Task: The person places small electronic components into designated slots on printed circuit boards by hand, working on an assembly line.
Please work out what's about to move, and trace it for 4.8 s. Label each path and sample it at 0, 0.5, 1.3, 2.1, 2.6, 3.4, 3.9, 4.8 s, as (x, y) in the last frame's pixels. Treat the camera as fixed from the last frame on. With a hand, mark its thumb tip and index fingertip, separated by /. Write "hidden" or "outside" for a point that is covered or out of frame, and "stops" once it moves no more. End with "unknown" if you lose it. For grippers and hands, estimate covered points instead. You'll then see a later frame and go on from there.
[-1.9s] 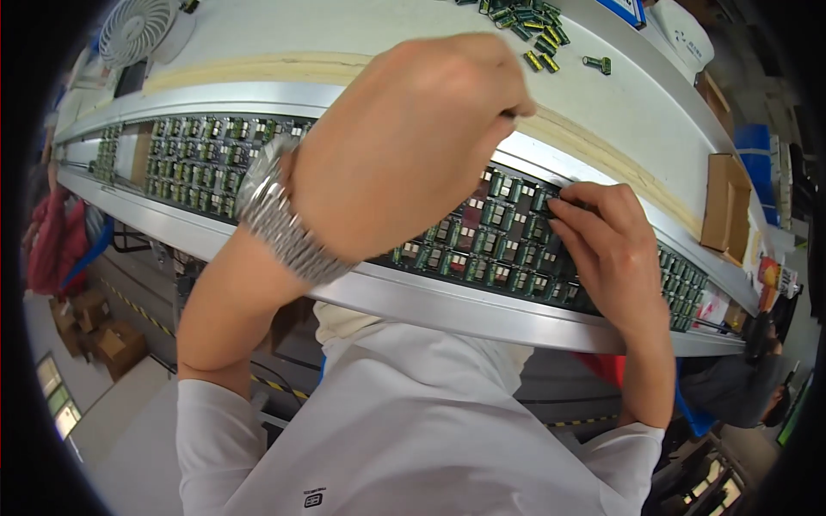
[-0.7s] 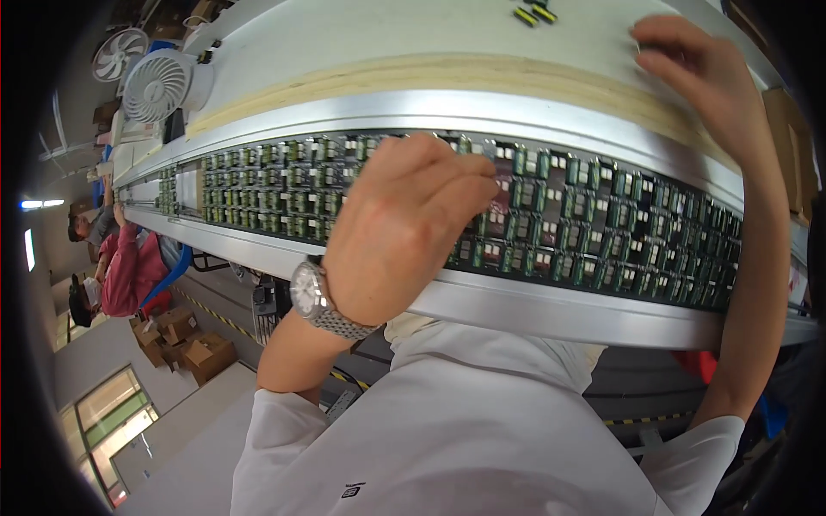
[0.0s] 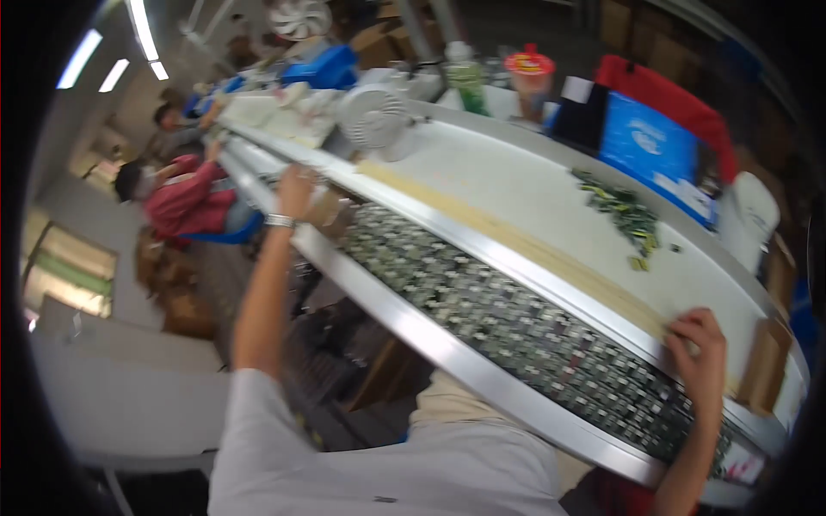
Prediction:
green circuit board panel: (342, 197) (333, 194) (384, 245) (432, 267) stops
green circuit board panel: (407, 258) (407, 258) (542, 353) (581, 366) stops
green circuit board panel: (568, 361) (568, 361) (665, 416) (670, 423) stops
green circuit board panel: (671, 426) (671, 426) (719, 439) (724, 435) (724, 435) hidden hidden hidden
green and yellow capacitor: hidden hidden (651, 367) (665, 380) (664, 378) (662, 375) hidden hidden
green and yellow capacitor: hidden hidden hidden hidden hidden (647, 257) (629, 255) (597, 250)
left hand: (329, 179)/(332, 161) (313, 172)/(309, 197) (332, 211)/(337, 197) (640, 264)/(644, 254) (629, 266)/(627, 266) (627, 260)/(626, 258) (626, 270)/(632, 269) (595, 256)/(609, 253)
right hand: (673, 348)/(675, 335) (672, 363)/(673, 351) (654, 389)/(657, 375) (663, 401)/(666, 390) (665, 400)/(667, 391) (665, 400)/(667, 391) (662, 402)/(664, 390) (658, 263)/(666, 248)

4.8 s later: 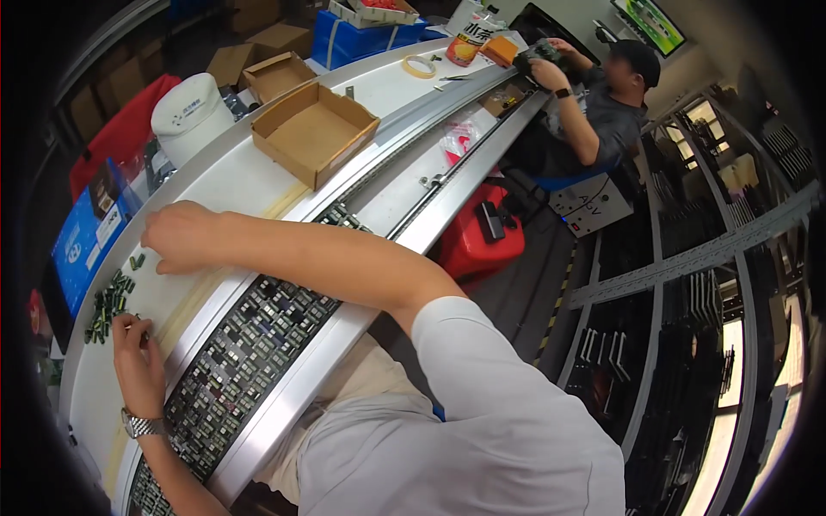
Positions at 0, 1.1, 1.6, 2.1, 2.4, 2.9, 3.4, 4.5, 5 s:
green and yellow capacitor: (143, 339) (225, 366) (224, 367) (225, 366) (228, 365) hidden hidden hidden hidden
left hand: (149, 341)/(148, 325) (229, 381)/(218, 367) (227, 382)/(218, 369) (227, 381)/(221, 373) (233, 381)/(223, 375) (220, 371)/(213, 359) (148, 324)/(144, 317) (144, 334)/(144, 329) (157, 338)/(155, 331)
right hand: (167, 268)/(161, 252) (221, 261)/(209, 259) (218, 242)/(214, 244) (217, 260)/(213, 262) (208, 271)/(202, 271) (219, 286)/(206, 282) (279, 330)/(262, 326) (280, 329)/(266, 325) (274, 335)/(263, 331)

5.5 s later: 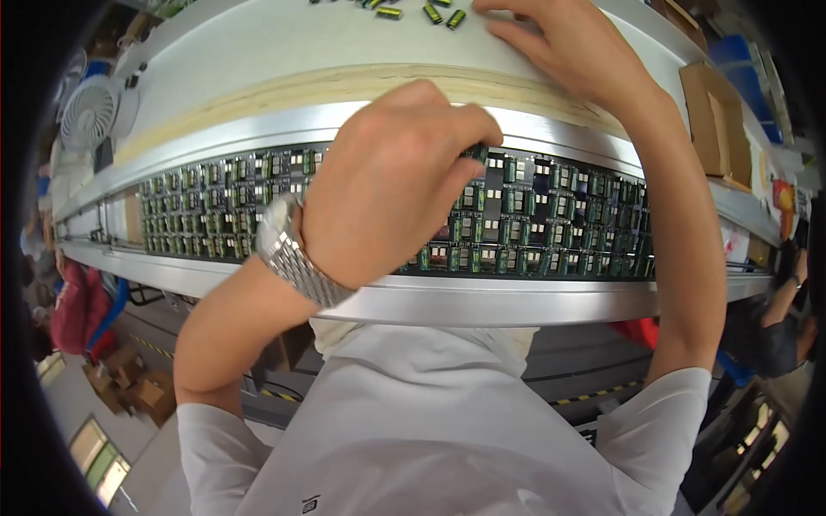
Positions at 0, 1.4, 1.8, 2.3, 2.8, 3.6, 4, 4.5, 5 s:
green and yellow capacitor: hidden hidden hidden hidden outside hidden hidden (363, 156) (372, 187)
green and yellow capacitor: hidden hidden hidden hidden hidden hidden hidden (498, 56) (537, 72)
left hand: (462, 163)/(481, 142) (497, 169)/(493, 172) (513, 177)/(503, 165) (396, 21)/(402, 7) (421, 36)/(418, 36) (399, 14)/(413, 9) (404, 80)/(411, 70) (359, 194)/(370, 170) (364, 210)/(376, 183)
right hand: (514, 29)/(507, 17) (563, 70)/(559, 56) (594, 119)/(583, 99) (586, 144)/(571, 123) (566, 196)/(559, 176) (565, 197)/(556, 181) (548, 129)/(536, 105) (510, 71)/(496, 56) (529, 82)/(524, 68)

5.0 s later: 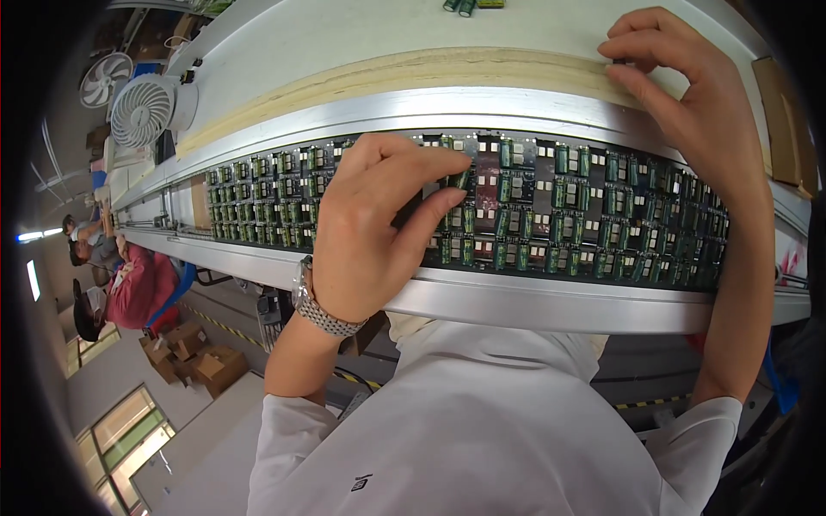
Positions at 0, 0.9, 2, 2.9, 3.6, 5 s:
green and yellow capacitor: (461, 178) (467, 182) (469, 184) (475, 142) (568, 224) hidden
left hand: (451, 202)/(465, 175) (446, 201)/(464, 172) (452, 201)/(471, 170) (459, 178)/(467, 126) (517, 271)/(565, 227) (437, 240)/(457, 209)
right hand: (616, 71)/(609, 56) (615, 73)/(609, 62) (605, 87)/(599, 68) (614, 92)/(594, 70) (605, 240)/(596, 211) (548, 217)/(555, 209)

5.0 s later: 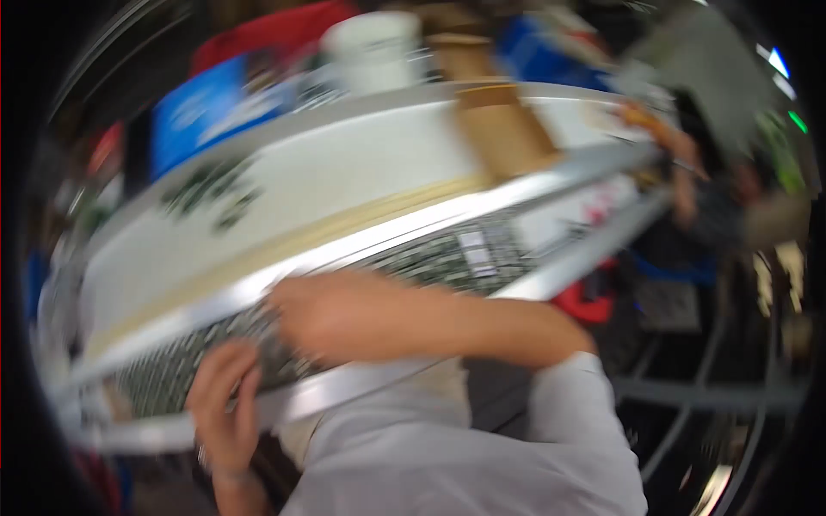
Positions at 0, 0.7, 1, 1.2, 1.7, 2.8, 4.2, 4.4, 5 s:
green circuit board panel: (458, 258) (458, 258) (458, 258) (458, 258) (458, 258) (458, 258) (458, 258) (436, 271) (521, 232)
left hand: (257, 380)/(255, 359) (254, 358)/(252, 334) (255, 358)/(256, 335) (260, 358)/(261, 335) (265, 350)/(267, 333) (218, 245)/(220, 242) (224, 273)/(228, 261) stops
right hand: (306, 339)/(308, 333) (335, 300)/(315, 296) (336, 305)/(318, 301) (326, 316)/(309, 312) (322, 314)/(303, 310) (331, 323)/(316, 318) (373, 350)/(340, 320) (452, 339)/(442, 293) (536, 289)/(532, 254)

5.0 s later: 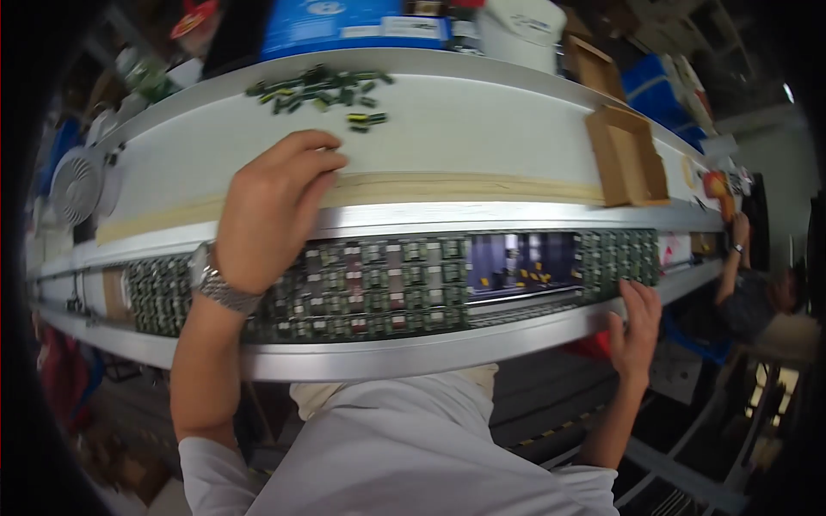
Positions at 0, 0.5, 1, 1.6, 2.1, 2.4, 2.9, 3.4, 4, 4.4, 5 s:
green circuit board panel: (174, 297) (174, 297) (174, 297) (207, 293) (210, 296) (202, 298) stops
green circuit board panel: (368, 288) (374, 286) (377, 283) (342, 297) stops
green and yellow capacitor: hidden hidden hidden hidden hidden hidden (312, 137) (313, 179) hidden hidden (337, 276)
green and yellow capacitor: (359, 128) (359, 128) (359, 128) (359, 128) (404, 165) (454, 234) (451, 236) (454, 238) (447, 240) hidden hidden
green and yellow capacitor: hidden (366, 120) (366, 120) (366, 120) (366, 120) (366, 120) (366, 120) (366, 120) (366, 120) (366, 120) (462, 176)
left hand: (321, 180)/(335, 164) (151, 199)/(154, 181) (147, 331)/(142, 316) (133, 315)/(133, 302) (142, 323)/(142, 307) (121, 318)/(119, 299) (246, 154)/(254, 125) (295, 193)/(303, 166) (330, 219)/(340, 193) (337, 246)/(345, 227) (329, 296)/(339, 266)
right hand: (606, 317)/(618, 285) (333, 396)/(304, 343) (358, 393)/(335, 341) (382, 177)/(365, 158) (391, 181)/(375, 172) (453, 250)/(438, 229) (455, 257)/(440, 239) (456, 258)/(447, 243) (455, 258)/(446, 251) (411, 150)/(402, 134) (479, 183)/(466, 172)

